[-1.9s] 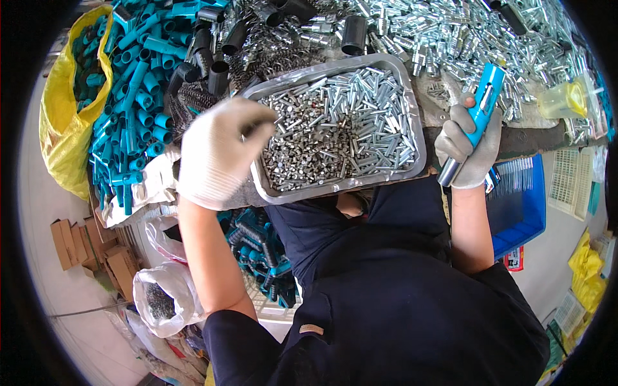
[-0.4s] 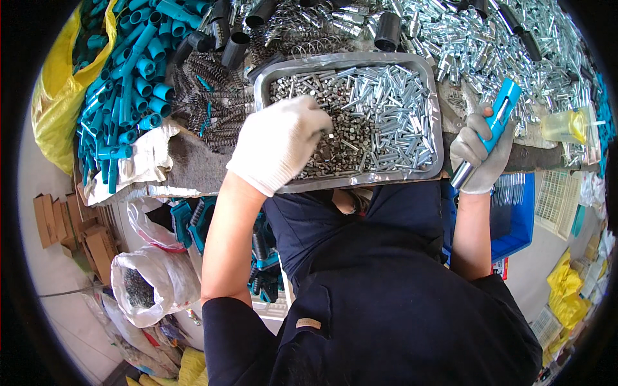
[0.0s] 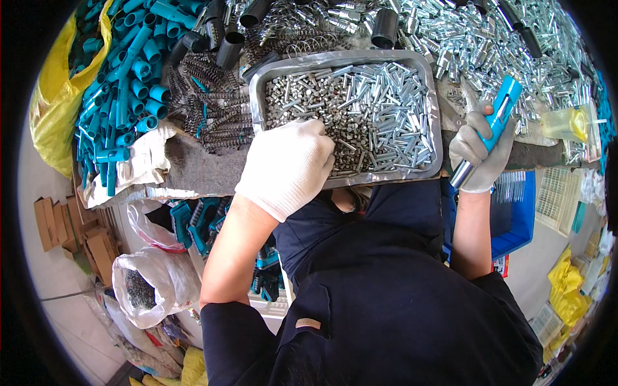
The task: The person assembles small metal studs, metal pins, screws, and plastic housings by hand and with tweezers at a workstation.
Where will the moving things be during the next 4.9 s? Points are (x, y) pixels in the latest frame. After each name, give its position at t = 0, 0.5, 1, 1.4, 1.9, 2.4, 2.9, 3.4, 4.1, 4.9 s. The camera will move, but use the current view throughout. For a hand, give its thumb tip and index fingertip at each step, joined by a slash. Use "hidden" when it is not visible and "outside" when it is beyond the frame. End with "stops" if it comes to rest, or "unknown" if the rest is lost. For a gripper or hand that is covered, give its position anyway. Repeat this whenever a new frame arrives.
left hand: (327, 157)/(321, 152) (326, 152)/(318, 153) (315, 156)/(307, 154) (313, 152)/(309, 150) (311, 149)/(302, 149) (374, 121)/(369, 116) (449, 87)/(444, 80) (316, 144)/(320, 140) (322, 149)/(319, 148) (323, 132)/(317, 129)
right hand: (513, 120)/(490, 109) (513, 120)/(489, 108) (514, 123)/(489, 110) (514, 124)/(487, 112) (506, 119)/(472, 108) (514, 126)/(482, 109) (514, 125)/(482, 107) (514, 123)/(489, 112) (513, 122)/(488, 110) (508, 122)/(476, 109)

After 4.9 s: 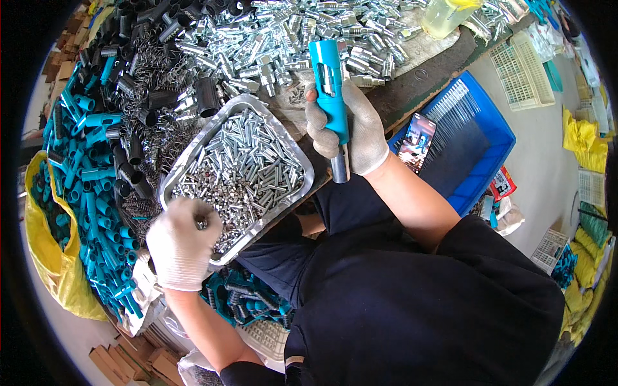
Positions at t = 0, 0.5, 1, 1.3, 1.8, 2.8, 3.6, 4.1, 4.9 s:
teal plastic housing with metal tube: (333, 108) (342, 103) (343, 99) (345, 97) (338, 100) (334, 115) (328, 118) (342, 96) (334, 103)
left hand: (211, 213)/(206, 213) (286, 93)/(281, 91) (182, 211)/(180, 201) (222, 206)/(212, 196) (242, 221)/(236, 215) (204, 213)/(206, 216) (190, 215)/(190, 217) (182, 214)/(180, 210) (200, 201)/(199, 196)
right hand: (351, 78)/(311, 97) (365, 72)/(323, 86) (362, 71)/(323, 88) (359, 69)/(323, 86) (351, 73)/(316, 92) (343, 88)/(315, 114) (335, 89)/(305, 116) (354, 71)/(319, 94) (348, 74)/(314, 99)

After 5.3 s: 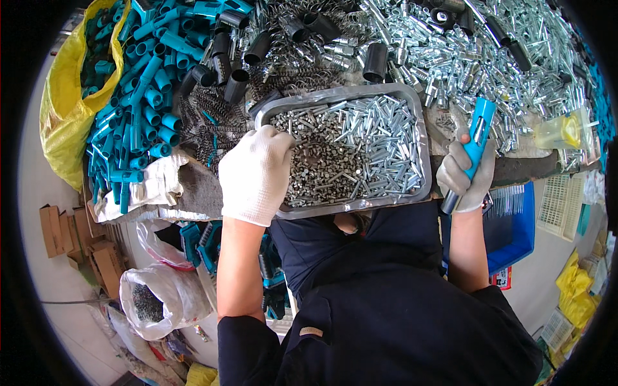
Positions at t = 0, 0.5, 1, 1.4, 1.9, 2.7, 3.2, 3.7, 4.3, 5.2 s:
left hand: (289, 149)/(291, 146) (308, 147)/(308, 150) (303, 141)/(304, 140) (422, 112)/(417, 105) (448, 104)/(440, 97) (264, 170)/(260, 160) (287, 185)/(282, 177) (294, 155)/(290, 156) (293, 159)/(288, 157) (300, 140)/(304, 129)
right hand: (495, 139)/(465, 137) (494, 139)/(464, 138) (484, 137)/(448, 137) (501, 147)/(476, 138) (500, 143)/(471, 134) (486, 136)/(456, 135) (493, 136)/(466, 133) stops

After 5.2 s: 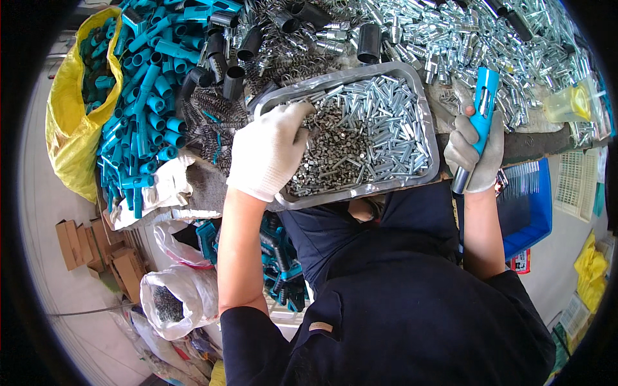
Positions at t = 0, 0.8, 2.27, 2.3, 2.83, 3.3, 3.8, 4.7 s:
left hand: (302, 129)/(304, 117) (313, 126)/(308, 125) (288, 112)/(290, 102) (285, 123)/(286, 116) (297, 136)/(296, 136) (297, 140)/(292, 137) (303, 134)/(297, 126) (303, 122)/(302, 126)

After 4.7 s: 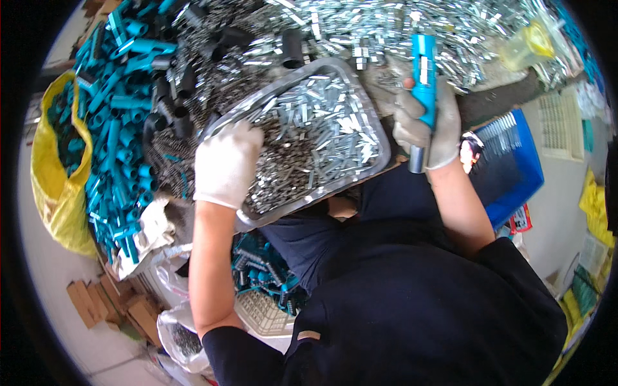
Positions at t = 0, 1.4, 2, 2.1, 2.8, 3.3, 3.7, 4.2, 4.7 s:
left hand: (249, 144)/(249, 148) (368, 72)/(366, 66) (281, 127)/(277, 116) (326, 95)/(323, 82) (213, 111)/(212, 98) (244, 203)/(241, 198) (260, 159)/(256, 156) (263, 158)/(259, 156) (240, 157)/(236, 154)
right hand: (443, 76)/(404, 83) (455, 79)/(420, 81) (449, 79)/(409, 83) (453, 79)/(413, 81) (454, 78)/(420, 81) (453, 76)/(419, 80) (451, 75)/(417, 79) (452, 77)/(415, 81) (452, 79)/(414, 85)

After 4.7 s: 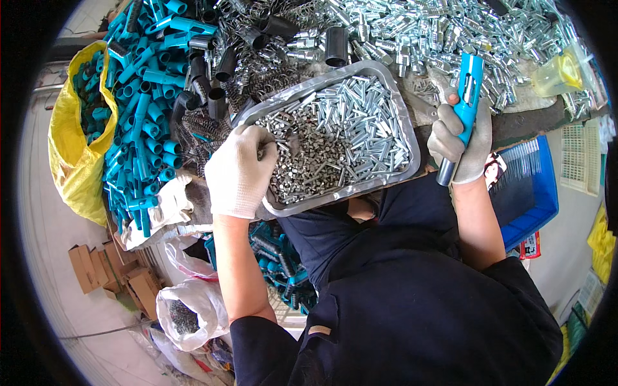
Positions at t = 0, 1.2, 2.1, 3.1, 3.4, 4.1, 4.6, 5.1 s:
teal plastic housing with metal tube: (465, 114) (465, 113) (457, 116) (464, 114) (463, 114) (452, 113) (467, 111) (468, 109)
left hand: (272, 145)/(268, 142) (280, 148)/(279, 141) (286, 152)/(280, 150) (435, 84)/(427, 76) (430, 71)/(425, 62) (365, 226)/(359, 226) (365, 222)/(363, 218) (278, 155)/(264, 141)
right hand: (488, 98)/(452, 99) (485, 97)/(451, 95) (480, 97)/(439, 99) (490, 98)/(453, 94) (487, 96)/(451, 94) (476, 96)/(439, 98) (487, 95)/(455, 93) (487, 92)/(454, 90)

